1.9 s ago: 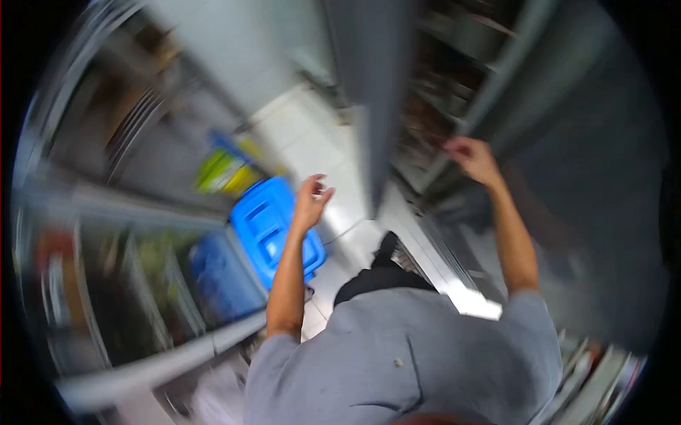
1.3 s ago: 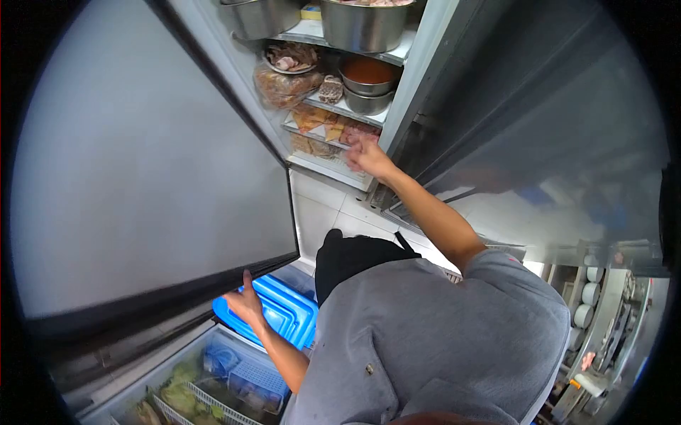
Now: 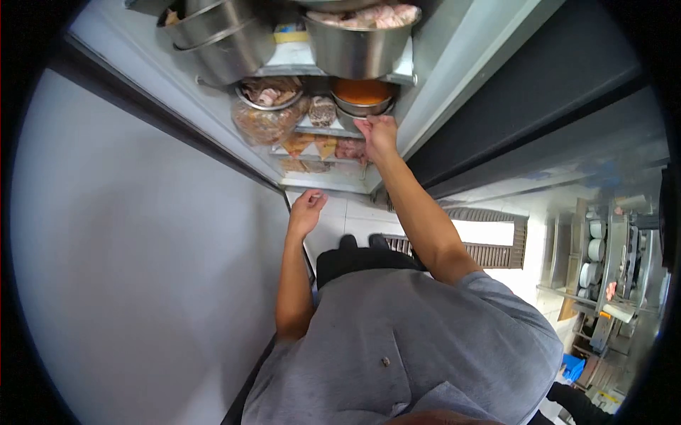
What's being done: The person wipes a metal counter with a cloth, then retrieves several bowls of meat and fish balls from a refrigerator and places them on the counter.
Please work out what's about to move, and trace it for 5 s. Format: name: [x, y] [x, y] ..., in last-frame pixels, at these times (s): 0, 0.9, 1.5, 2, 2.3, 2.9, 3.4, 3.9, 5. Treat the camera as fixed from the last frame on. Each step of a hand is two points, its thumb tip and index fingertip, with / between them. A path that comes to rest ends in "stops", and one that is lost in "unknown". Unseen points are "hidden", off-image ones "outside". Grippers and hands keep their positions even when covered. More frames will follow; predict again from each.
shallow steel bowl of red meat: [346, 3] [346, 3] [333, 4] [331, 30] [357, 69] [571, 268] [611, 290] [626, 262] [628, 173]
steel pot of pale meat chunks: [360, 40] [355, 39] [361, 75] [370, 87] [434, 113] [574, 309] [601, 304] [620, 274] [622, 178]
small steel pot of pale fillets: [208, 5] [208, 5] outside [211, 13] [239, 65] [483, 251] [571, 244] [603, 213] [619, 145]
steel pot of brown food pieces: [208, 23] [208, 23] [211, 24] [196, 67] [223, 111] [464, 242] [559, 234] [594, 206] [613, 142]
steel pot of chicken pieces: [229, 55] [229, 55] [233, 59] [248, 91] [377, 138] [516, 222] [551, 251] [588, 222] [612, 150]
left hand: [324, 197]/[320, 194] [298, 173]/[297, 168] [190, 15]/[198, 24] [192, 78]/[205, 70] [230, 124]/[236, 117] [466, 247]/[464, 240] [562, 231]/[558, 234] [597, 208]/[593, 207] [614, 142]/[612, 142]
right hand: [370, 116]/[376, 116] [339, 40]/[382, 24] [352, 80]/[398, 81] [373, 93]/[420, 87] [416, 117]/[449, 106] [564, 317]/[572, 318] [597, 304]/[598, 314] [616, 272]/[617, 281] [618, 183]/[622, 189]

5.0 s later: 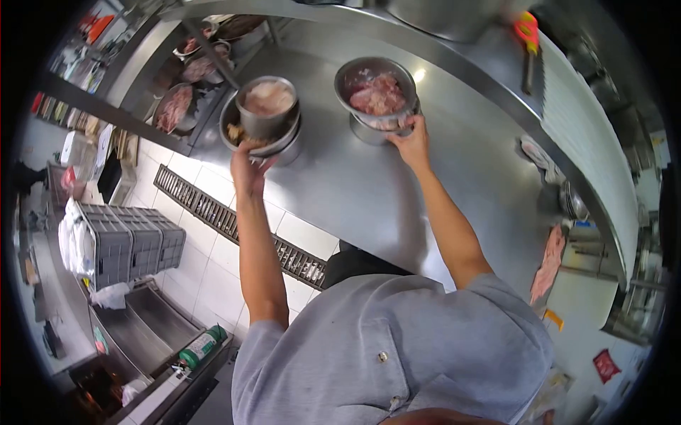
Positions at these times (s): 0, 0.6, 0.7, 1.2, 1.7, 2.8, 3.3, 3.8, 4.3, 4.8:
shallow steel bowl of red meat: [375, 88] [298, 28] [295, 28] [287, 25] [279, 19] stops
steel pot of pale meat chunks: [377, 124] [316, 52] [314, 51] [313, 50] [311, 47] hidden [310, 22] stops
small steel pot of pale fillets: [267, 104] [256, 55] [255, 55] [255, 50] [253, 39] [289, 34] [354, 74] [336, 45] [320, 38] [337, 56]
steel pot of brown food pieces: [255, 133] [252, 80] [252, 80] [252, 74] [252, 59] [285, 65] [346, 101] [327, 66] [312, 59] [329, 76]
steel pot of chicken pieces: [279, 152] [269, 100] [268, 99] [266, 93] [266, 79] [244, 61] stops
left hand: [251, 142]/[256, 135] [256, 83]/[247, 92] [254, 83]/[248, 92] [253, 78]/[245, 87] [251, 61]/[245, 77] [256, 64]/[250, 61] [278, 83]/[279, 87] [249, 260]/[251, 253] [281, 284]/[285, 285] [252, 107]/[238, 95]
right hand: [386, 135]/[409, 122] [338, 35]/[345, 24] [333, 27]/[342, 18] [327, 14]/[338, 13] [327, 38]/[324, 36] [330, 42]/[327, 36] [378, 93]/[379, 92] [357, 55]/[364, 57] [337, 50]/[338, 46] [363, 68]/[362, 65]

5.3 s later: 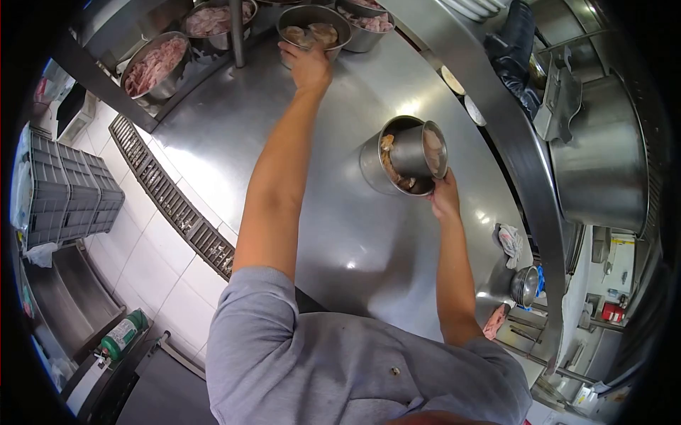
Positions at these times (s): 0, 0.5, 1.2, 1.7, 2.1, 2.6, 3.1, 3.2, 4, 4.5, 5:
small steel pot of pale fillets: [421, 150] [395, 129] [368, 103] [432, 87] [432, 87] hidden hidden hidden hidden hidden hidden
steel pot of brown food pieces: [394, 161] [369, 140] [338, 115] [411, 95] [411, 95] hidden hidden hidden hidden hidden hidden
left hand: [330, 52]/[323, 44] [330, 55]/[320, 39] [238, 378]/[242, 382] [249, 371]/[248, 368] [314, 387]/[314, 386] [346, 414]/[348, 409] outside outside outside outside outside
right hand: [433, 169]/[430, 165] [407, 150]/[406, 144] [372, 112]/[375, 113] [366, 132]/[356, 117] [341, 241]/[334, 243] [299, 410]/[296, 409] outside outside outside outside outside

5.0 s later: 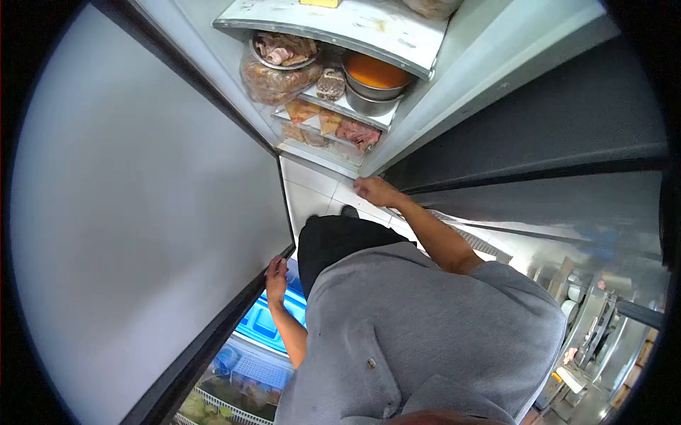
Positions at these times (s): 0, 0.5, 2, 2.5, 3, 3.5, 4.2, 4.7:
grey refrigerator door: [144, 212] [91, 177] stops
left hand: [284, 260]/[282, 255] [331, 86]/[331, 90] [351, 30]/[357, 34] [345, 52]/[354, 50] [357, 69]/[354, 71] [314, 171]/[311, 173] [296, 195]/[296, 194] [292, 185]/[289, 186]
right hand: [358, 195]/[355, 187] [379, 95]/[404, 94] [350, 164]/[356, 147] [352, 150]/[358, 132] [357, 190]/[360, 176] [332, 141]/[333, 122] [324, 82]/[330, 71] [297, 113]/[298, 92]

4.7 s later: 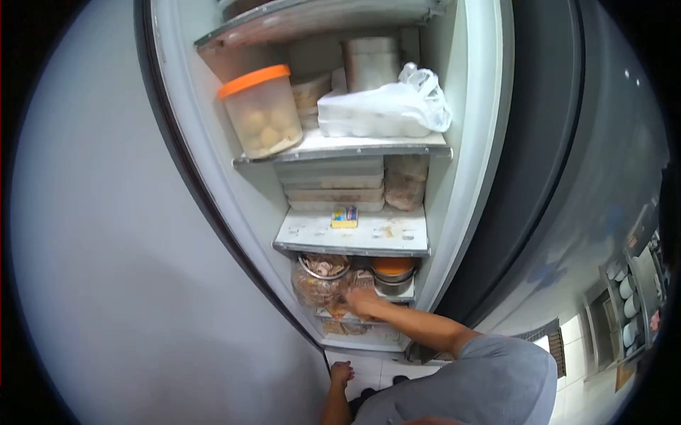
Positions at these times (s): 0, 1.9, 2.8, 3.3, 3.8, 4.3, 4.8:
shallow steel bowl of yellow marinated meat: hidden hidden hidden hidden [636, 348] hidden [653, 276]
deep steel pot of marinated meat: hidden [603, 79] [638, 338] hidden [611, 368] [626, 352] [642, 292]
small steel pot of fish balls: [370, 48] [370, 48] outside [594, 309] [606, 328] [616, 312] [624, 270]
small steel pot of dark red food: [372, 74] [372, 74] [433, 1] [563, 344] [604, 305] [615, 291] [621, 285]
left hand: [350, 362]/[347, 363] [367, 61]/[336, 49] outside [603, 369]/[618, 355] [615, 338]/[619, 322] [613, 321]/[616, 309] [626, 279]/[625, 268]

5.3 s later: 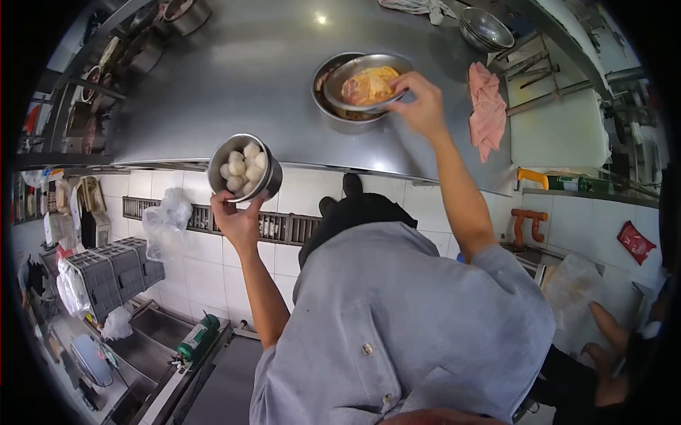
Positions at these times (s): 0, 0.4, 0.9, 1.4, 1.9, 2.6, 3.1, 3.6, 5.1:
shallow steel bowl of yellow marinated meat: [369, 83] [419, 32] [354, 77] [279, 43] [180, 42] [152, 42] stops
deep steel pot of marinated meat: [346, 101] [346, 101] [346, 101] [273, 67] [183, 60] [160, 56] stops
small steel pot of fish balls: [240, 167] [251, 131] [254, 124] [208, 97] [154, 85] [188, 95] [185, 95] [187, 88] [240, 13]
small steel pot of dark red food: [271, 178] [282, 138] [225, 117] [185, 105] [157, 97] hidden hidden hidden [181, 32]
left hand: [264, 195]/[234, 194] [272, 156]/[242, 156] [272, 147]/[248, 145] [221, 115]/[193, 111] [165, 94]/[149, 97] [172, 106]/[165, 110] [168, 114]/[165, 111] [171, 107]/[168, 102] [191, 80]/[171, 70]
right hand: [388, 105]/[402, 94] [440, 66]/[455, 54] [386, 128]/[388, 96] [294, 82]/[314, 55] [195, 53]/[196, 38] [202, 75]/[203, 72] [198, 78]/[199, 73] [199, 77]/[202, 71] [244, 11]/[246, 7]

